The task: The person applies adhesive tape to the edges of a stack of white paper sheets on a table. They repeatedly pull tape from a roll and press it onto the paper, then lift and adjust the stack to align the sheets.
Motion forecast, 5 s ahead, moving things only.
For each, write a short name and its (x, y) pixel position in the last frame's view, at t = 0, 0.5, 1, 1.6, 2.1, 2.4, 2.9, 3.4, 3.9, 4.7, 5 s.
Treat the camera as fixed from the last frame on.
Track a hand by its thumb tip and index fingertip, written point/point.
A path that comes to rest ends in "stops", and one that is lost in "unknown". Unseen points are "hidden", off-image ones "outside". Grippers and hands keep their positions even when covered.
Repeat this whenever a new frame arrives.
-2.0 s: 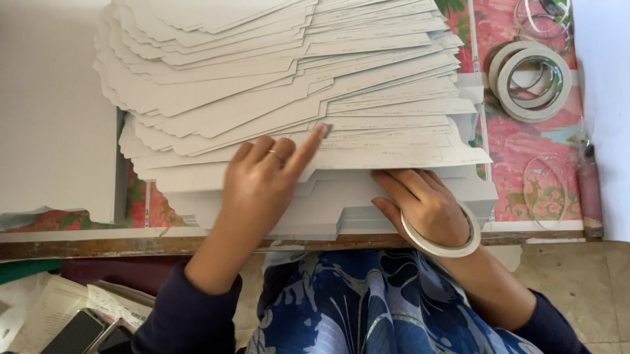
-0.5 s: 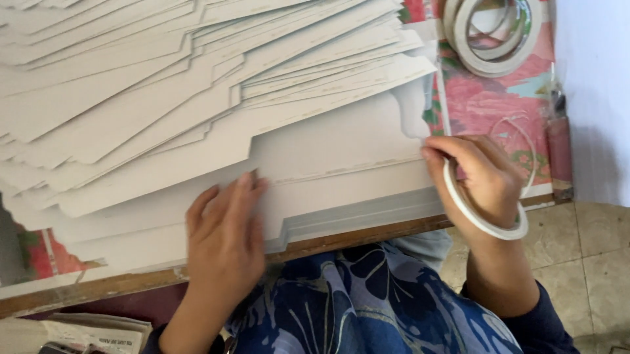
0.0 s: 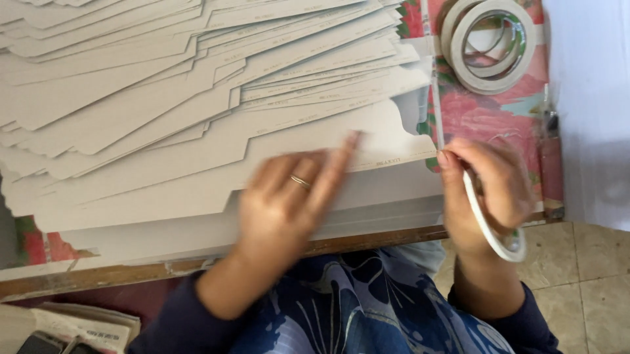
thin white tape roll: (494, 216) (463, 243) (362, 256) (503, 232) (530, 240) (459, 225) (421, 284) (349, 260) (486, 230) (465, 226) (477, 238)
small cutting blade: (357, 136) (393, 158) (252, 223) (279, 216) (291, 159) (299, 121) (286, 175) (275, 218) (290, 214) (312, 134) (401, 168)
white die-cut paper sheet: (226, 187) (234, 150) (234, 150) (234, 150) (234, 150) hidden hidden hidden hidden hidden hidden
white die-cut paper sheet: hidden (201, 187) (201, 187) (201, 187) (201, 187) (181, 167) (182, 166) (182, 166) (182, 166) hidden hidden
white die-cut paper sheet: hidden (247, 208) (247, 208) (247, 208) (248, 214) (198, 195) (215, 190) (215, 190) (215, 190) (193, 173) (188, 169)
white die-cut paper sheet: hidden hidden hidden hidden hidden hidden (218, 231) (218, 231) (218, 231) (206, 199) (221, 194)
left hand: (321, 163)/(350, 136) (404, 222)/(388, 158) (240, 245)/(247, 225) (266, 234)/(275, 217) (386, 208)/(404, 186) (265, 136)/(291, 117) (330, 212)/(346, 192) (249, 248)/(275, 223) (283, 244)/(288, 220) (293, 143)/(307, 131) (417, 226)/(398, 168)
right hand: (445, 151)/(461, 146) (413, 185)/(423, 186) (302, 211)/(307, 219) (449, 178)/(460, 177) (496, 175)/(508, 177) (419, 183)/(417, 163) (370, 238)/(373, 232) (293, 209)/(300, 216) (441, 180)/(451, 181) (424, 186)/(422, 166) (432, 183)/(443, 180)

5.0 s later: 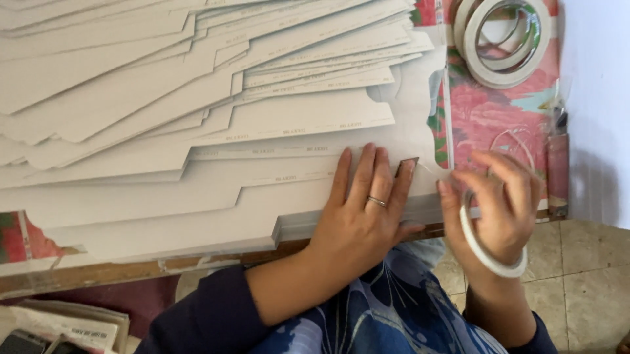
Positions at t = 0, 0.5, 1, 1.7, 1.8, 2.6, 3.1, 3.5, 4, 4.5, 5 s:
thin white tape roll: (492, 236) (376, 260) (512, 235) (558, 238) (496, 231) (393, 261) (500, 240) (510, 229) (509, 218) (497, 249) (381, 253)
small cutting blade: (412, 162) (255, 208) (284, 209) (416, 160) (353, 146) (271, 177) (276, 209) (292, 189) (316, 159) (401, 163) (251, 195)
white die-cut paper sheet: (256, 218) (256, 218) (256, 218) (249, 224) (225, 186) (216, 184) (216, 184) (216, 184) hidden hidden hidden
white die-cut paper sheet: hidden hidden hidden hidden hidden (248, 208) (248, 208) (248, 208) (245, 203) (219, 181) (219, 181)
left hand: (426, 222)/(411, 163) (242, 232)/(247, 207) (270, 226)/(280, 211) (375, 186)/(406, 166) (304, 165)/(349, 144) (242, 208)/(265, 178) (265, 223)/(271, 213) (380, 221)/(390, 201) (279, 182)/(312, 156) (408, 212)/(397, 165) (241, 224)/(241, 199)
right hand: (445, 178)/(456, 176) (313, 211)/(318, 217) (466, 178)/(473, 177) (516, 173)/(529, 178) (455, 175)/(461, 173) (330, 209)/(323, 185) (447, 183)/(454, 172) (455, 172)/(463, 170) (475, 166)/(493, 164) (449, 192)/(459, 171) (320, 203)/(308, 187)

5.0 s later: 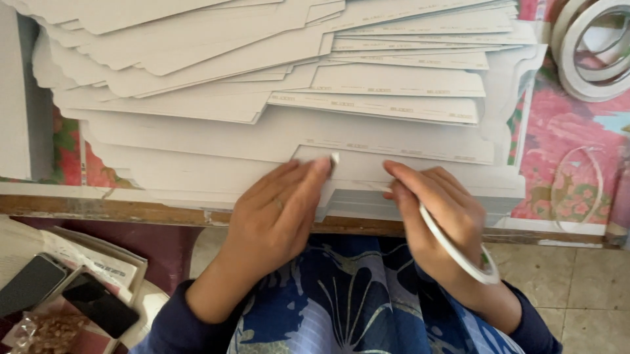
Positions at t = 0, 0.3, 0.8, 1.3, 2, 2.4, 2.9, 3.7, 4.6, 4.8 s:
thin white tape roll: (459, 244) (480, 251) (558, 242) (563, 241) (525, 325) (457, 256) (595, 263) (555, 239) (465, 254) (438, 246)
small cutting blade: (332, 160) (344, 171) (390, 139) (440, 104) (509, 179) (337, 187) (361, 181) hidden (342, 159) (337, 191)
white die-cut paper sheet: (246, 180) (246, 180) (246, 180) (282, 146) (284, 149) (284, 149) (284, 149) hidden hidden hidden
white die-cut paper sheet: hidden hidden hidden hidden (317, 190) (317, 190) (317, 190) (290, 148) stops
left hand: (313, 188)/(325, 162) (326, 197)/(340, 172) (453, 214)/(485, 182) (359, 107)/(430, 104) (473, 195)/(506, 176) (314, 203)/(332, 185) (345, 201)/(359, 184) (380, 128)/(420, 101) (325, 185)/(335, 156) (308, 214)/(336, 195)
right hand: (397, 183)/(389, 164) (423, 192)/(416, 172) (514, 171)/(515, 172) (522, 173)/(531, 157) (466, 270)/(464, 263) (401, 192)/(385, 173) (547, 189)/(557, 185) (528, 177)/(546, 176) (409, 193)/(397, 176) (387, 181)/(373, 168)

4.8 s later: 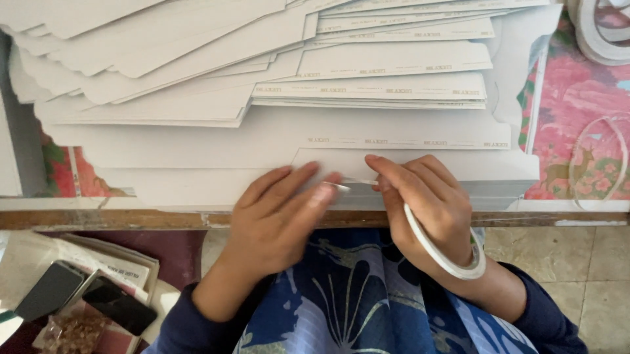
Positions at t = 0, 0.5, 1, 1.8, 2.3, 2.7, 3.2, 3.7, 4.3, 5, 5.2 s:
thin white tape roll: (444, 242) (605, 233) outside (606, 237) (551, 290) (441, 234) (591, 217) outside (546, 278) (556, 241) (594, 227)
small cutting blade: (333, 189) (367, 180) hidden hidden hidden (333, 174) (365, 166) (515, 126) (516, 134) (343, 169) (347, 170)
white die-cut paper sheet: (236, 185) (236, 185) (335, 184) (292, 146) (278, 142) (278, 142) (278, 142) (278, 142) hidden hidden hidden
white die-cut paper sheet: hidden hidden hidden (294, 189) (294, 189) (294, 189) (294, 189) (311, 184) (278, 144) stops
left hand: (303, 215)/(333, 192) (355, 197)/(365, 179) (543, 230)/(582, 208) (393, 118)/(438, 91) (443, 185)/(459, 167) (304, 199)/(333, 176) (341, 194)/(363, 167) (458, 151)/(508, 131) (481, 173)/(516, 131) (326, 192)/(341, 171) (332, 191)/(344, 171)
right hand: (386, 174)/(370, 161) (555, 159)/(567, 157) (624, 172)/outside (565, 167)/(572, 134) (489, 209)/(488, 200) (380, 163)/(363, 147) (542, 143)/(542, 138) (616, 146)/(624, 142) (484, 197)/(491, 192) (493, 170)/(501, 159) (535, 157)/(551, 150)

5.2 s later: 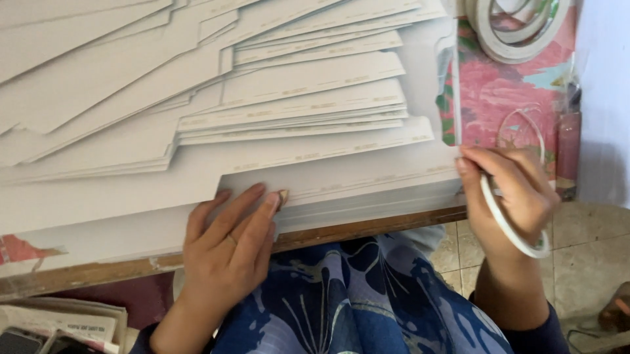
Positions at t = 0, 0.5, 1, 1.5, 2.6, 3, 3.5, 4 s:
thin white tape roll: (515, 216) (595, 226) (497, 220) (458, 312) (508, 222) (516, 203) (520, 208) (482, 303)
small cutting blade: (281, 198) (321, 194) (363, 190) (407, 186) (481, 174) (269, 131) (350, 156) (415, 177)
white die-cut paper sheet: (256, 184) (246, 210) (214, 152) (196, 172) (196, 172) hidden hidden hidden
white die-cut paper sheet: hidden hidden (244, 199) (244, 199) (244, 199) (255, 185) (210, 167) (206, 168)
left hand: (269, 220)/(277, 200) (424, 218)/(465, 217) (135, 136)/(191, 61) (385, 204)/(402, 184) (434, 211)/(466, 175) (231, 156)/(260, 130) (279, 141)/(291, 116) (388, 201)/(410, 174)
right hand: (458, 158)/(469, 150) (519, 145)/(524, 144) (445, 173)/(440, 143) (400, 250)/(397, 244) (448, 164)/(450, 156) (468, 145)/(471, 145) (506, 185)/(461, 134) (420, 256)/(429, 238)

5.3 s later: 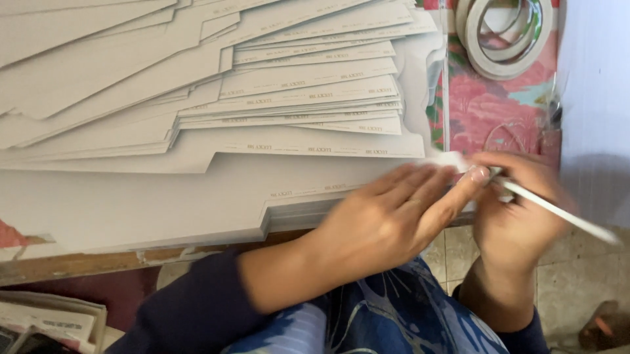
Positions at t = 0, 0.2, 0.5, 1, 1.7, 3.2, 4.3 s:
thin white tape roll: (557, 210) (559, 215) (498, 207) (464, 285) (476, 240) (514, 231) (523, 216)
small cutting blade: (491, 173) (332, 159) (262, 105) (422, 171) (272, 197) (404, 163) (266, 198)
white die-cut paper sheet: (251, 197) (244, 184) (244, 156) (208, 169) (208, 169) hidden hidden
left hand: (443, 204)/(477, 176) (305, 184)/(329, 159) (220, 117)/(255, 102) (397, 189)/(418, 166) (253, 222)/(269, 203) (380, 201)/(399, 164) (254, 218)/(261, 197)
right hand: (480, 159)/(478, 158) (506, 171)/(535, 165) (491, 193)/(466, 149) (405, 247)/(408, 232) (421, 190)/(414, 178) (470, 179)/(475, 158) (473, 170)/(483, 165)

